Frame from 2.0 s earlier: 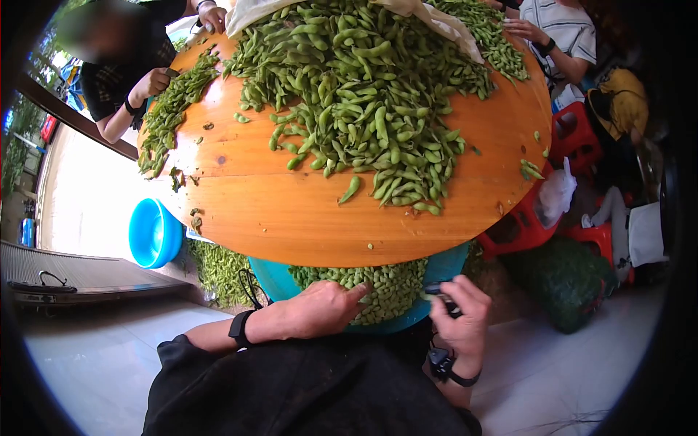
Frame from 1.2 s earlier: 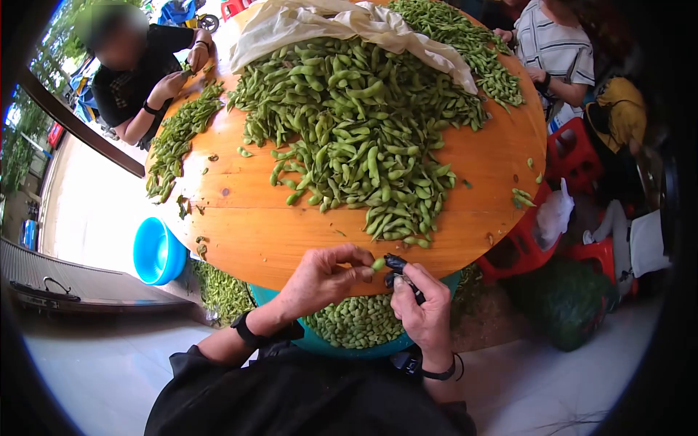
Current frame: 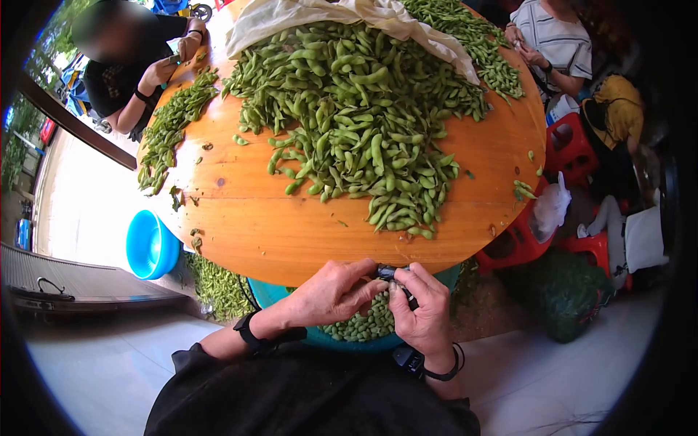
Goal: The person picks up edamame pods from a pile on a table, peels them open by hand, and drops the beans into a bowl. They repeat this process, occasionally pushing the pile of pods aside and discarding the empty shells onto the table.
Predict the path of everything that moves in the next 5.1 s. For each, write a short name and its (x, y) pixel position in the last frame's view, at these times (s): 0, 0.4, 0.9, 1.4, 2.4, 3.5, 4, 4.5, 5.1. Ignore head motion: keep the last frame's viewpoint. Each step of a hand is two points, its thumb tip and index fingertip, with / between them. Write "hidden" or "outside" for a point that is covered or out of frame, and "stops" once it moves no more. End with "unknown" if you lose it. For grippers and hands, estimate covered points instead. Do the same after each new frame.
small black shelling tool: (394, 278) (404, 283) (490, 295) (381, 275) (384, 290) (483, 301) (382, 273) (387, 285) (390, 294)
green edamame pod: (293, 186) (293, 186) (284, 180) (361, 263) (370, 286) hidden hidden hidden hidden
green edamame pod: hidden hidden hidden (321, 214) (321, 214) (323, 208) (371, 276) (375, 291) hidden
left hand: (381, 289)/(373, 286) (369, 301)/(388, 285) (291, 193)/(288, 180) (352, 271)/(354, 267) (366, 298)/(367, 273) (314, 216)/(313, 211) (364, 283)/(361, 265) (367, 291)/(368, 271) (375, 302)/(381, 275)
right hand: (394, 288)/(394, 276) (405, 296)/(406, 283) (490, 298)/(492, 280) (379, 287)/(369, 272) (376, 298)/(374, 289) (481, 303)/(484, 286) (382, 282)/(375, 274) (388, 295)/(379, 290) (388, 300)/(389, 288)

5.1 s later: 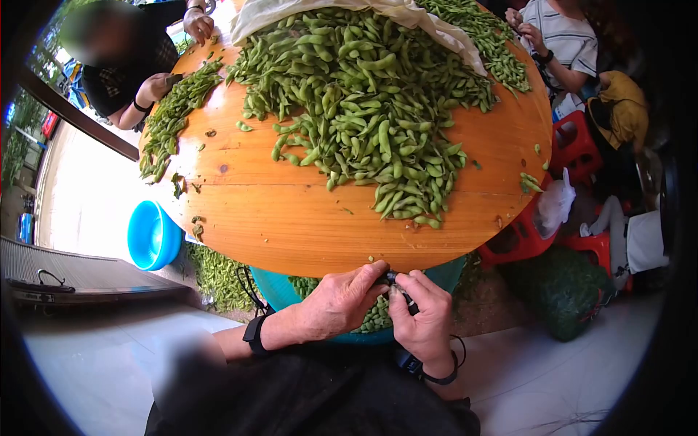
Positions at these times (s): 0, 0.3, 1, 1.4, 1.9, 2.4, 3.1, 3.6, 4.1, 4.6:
small black shelling tool: (396, 283) (394, 285) (396, 288) (410, 289) (516, 294) (440, 268) (417, 282) stops
green edamame pod: hidden hidden hidden hidden hidden (423, 263) (403, 292) (405, 281) stops
left hand: (380, 292)/(387, 264) (374, 287)/(383, 263) (372, 300)/(388, 268) (384, 309)/(400, 265) (422, 230)/(433, 216) (419, 261)/(420, 255) (400, 287)/(394, 296) (398, 279)/(397, 289) (397, 273)/(395, 282) (397, 273)/(397, 280)
right hand: (394, 290)/(395, 278) (393, 291)/(392, 278) (383, 301)/(390, 291) (404, 302)/(408, 289) (506, 296)/(515, 285) (435, 278)/(432, 263) (416, 293)/(410, 286) (412, 287)/(409, 277) stops

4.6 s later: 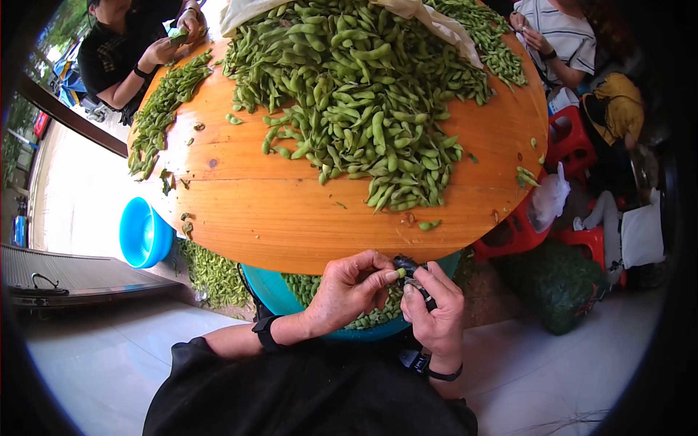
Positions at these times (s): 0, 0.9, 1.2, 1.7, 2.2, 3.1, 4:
green edamame pod: (400, 272) (396, 279) (394, 282) (392, 280) (392, 282) (390, 289) (388, 288)
left hand: (393, 269)/(393, 277) (385, 283)/(393, 281) (386, 281)/(394, 275) (385, 284)/(385, 272) (382, 281)/(382, 286) (381, 286)/(378, 295) (379, 278)/(381, 288)
right hand: (407, 288)/(405, 277) (403, 289)/(408, 274) (391, 286)/(403, 258) (394, 285)/(408, 264) (389, 288)/(399, 264) (389, 295)/(401, 269) (395, 292)/(404, 274)

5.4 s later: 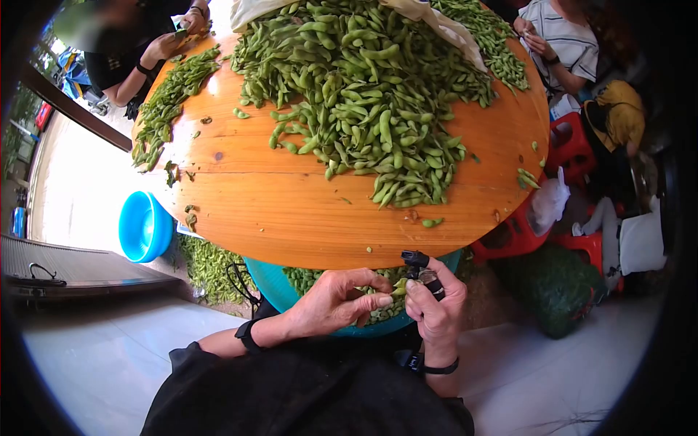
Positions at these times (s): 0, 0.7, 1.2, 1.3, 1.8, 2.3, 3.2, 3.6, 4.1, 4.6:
small black shelling tool: (421, 271) (405, 261) (400, 260) (398, 257) (397, 263) (399, 260) (480, 277) (439, 247) (427, 247) (404, 262)
green edamame pod: (398, 290) (397, 256) (389, 259) (390, 255) (385, 253) (381, 258) hidden hidden hidden hidden
green edamame pod: (432, 222) (432, 222) (432, 222) (432, 222) (432, 222) (432, 222) (435, 238) (437, 246) (425, 251) hidden
left hand: (387, 299)/(388, 295) (387, 265)/(384, 276) (370, 256)/(374, 276) (376, 261)/(378, 276) (380, 258)/(378, 263) (378, 265)/(391, 254) (427, 226)/(427, 216) (423, 257)/(426, 243) (414, 254)/(410, 243) (386, 271)/(397, 235)
right hand: (408, 284)/(408, 259) (405, 271)/(395, 257) (402, 269)/(391, 251) (400, 270)/(390, 256) (390, 273)/(391, 257) (396, 267)/(398, 257) (475, 279)/(476, 266) (440, 260)/(434, 240) (432, 261)/(426, 243) (400, 270)/(401, 256)

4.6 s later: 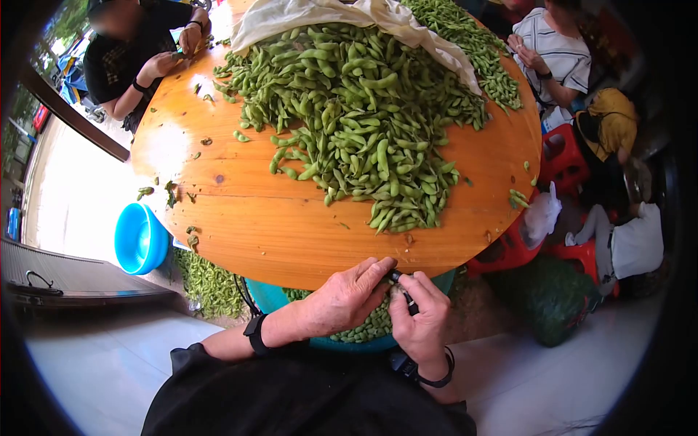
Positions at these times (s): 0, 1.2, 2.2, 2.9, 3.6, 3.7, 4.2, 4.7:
small black shelling tool: (400, 284) (413, 267) (392, 271) (397, 295) (393, 297) (395, 297) (386, 273) (455, 275)
green edamame pod: hidden (375, 213) (386, 269) (381, 277) (377, 285) (375, 285) (373, 269) (448, 268)
left hand: (383, 293)/(393, 259) (373, 245)/(382, 226) (374, 273)/(369, 249) (384, 287)/(378, 271) (375, 294)/(372, 280) (372, 290)/(375, 278) (366, 272)/(385, 255) (366, 310)/(380, 311)
right hand: (396, 292)/(397, 279) (413, 276)/(411, 261) (393, 279)/(386, 269) (390, 294)/(387, 283) (385, 301)/(382, 290) (387, 293)/(384, 282) (384, 286)/(384, 266) (453, 283)/(459, 272)

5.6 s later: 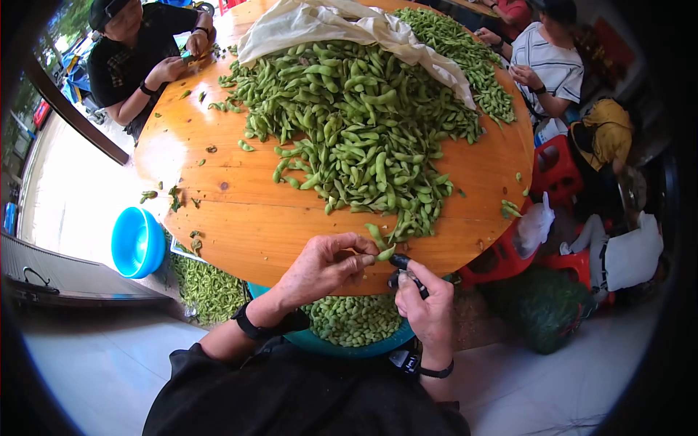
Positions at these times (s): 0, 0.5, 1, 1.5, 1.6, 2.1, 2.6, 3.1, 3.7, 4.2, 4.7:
small black shelling tool: (405, 271) (398, 267) (387, 266) (378, 265) (377, 264) (390, 260) (379, 260) (384, 270) (379, 281) (501, 294) (407, 276)
green edamame pod: (385, 254) (386, 268) (373, 268) (369, 264) hidden hidden hidden hidden hidden hidden hidden
green edamame pod: hidden hidden hidden hidden hidden (378, 251) (380, 258) (375, 267) (370, 264) (499, 271) hidden
left hand: (371, 259)/(372, 257) (378, 266)/(379, 270) (380, 274)/(376, 271) (367, 269)/(370, 270) (364, 268)/(373, 261) (359, 256)/(363, 264) (365, 261)/(362, 265) (375, 279)/(365, 270) (363, 275)/(365, 275) (364, 287)/(383, 269) (363, 262)/(373, 245)
right hand: (400, 280)/(394, 264) (395, 275)/(388, 260) (385, 272)/(377, 262) (376, 275)/(378, 266) (374, 275)/(378, 266) (396, 267)/(385, 252) (380, 272)/(370, 259) (379, 277)/(372, 269) (376, 281)/(378, 274) (499, 291)/(504, 280) (403, 286)/(400, 272)

